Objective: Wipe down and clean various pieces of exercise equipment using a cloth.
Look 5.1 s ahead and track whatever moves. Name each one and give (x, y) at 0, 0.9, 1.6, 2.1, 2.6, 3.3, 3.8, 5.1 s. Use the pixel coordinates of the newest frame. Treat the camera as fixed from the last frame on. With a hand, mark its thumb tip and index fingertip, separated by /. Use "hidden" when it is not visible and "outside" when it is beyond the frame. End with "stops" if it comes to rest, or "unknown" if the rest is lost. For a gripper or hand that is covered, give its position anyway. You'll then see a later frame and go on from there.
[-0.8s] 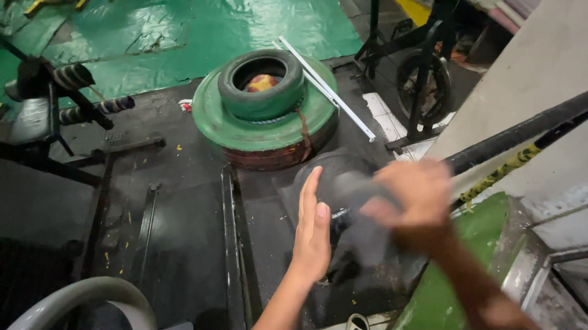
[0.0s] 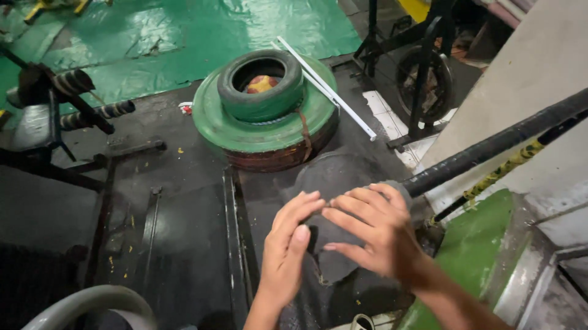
gray cloth: (354, 227) (520, 146) outside outside (578, 113) (527, 152) (506, 209) (518, 166)
left hand: (300, 226)/(315, 202) (530, 228)/(515, 157) outside outside (587, 144)/(553, 114) (578, 161)/(543, 143) (547, 227)/(538, 191) (452, 211)/(431, 189)
right hand: (330, 247)/(329, 210) (515, 175)/(523, 150) outside (530, 165)/(525, 153) (542, 125)/(567, 105) (480, 165)/(478, 152) (502, 249)/(489, 231) (441, 231)/(426, 200)

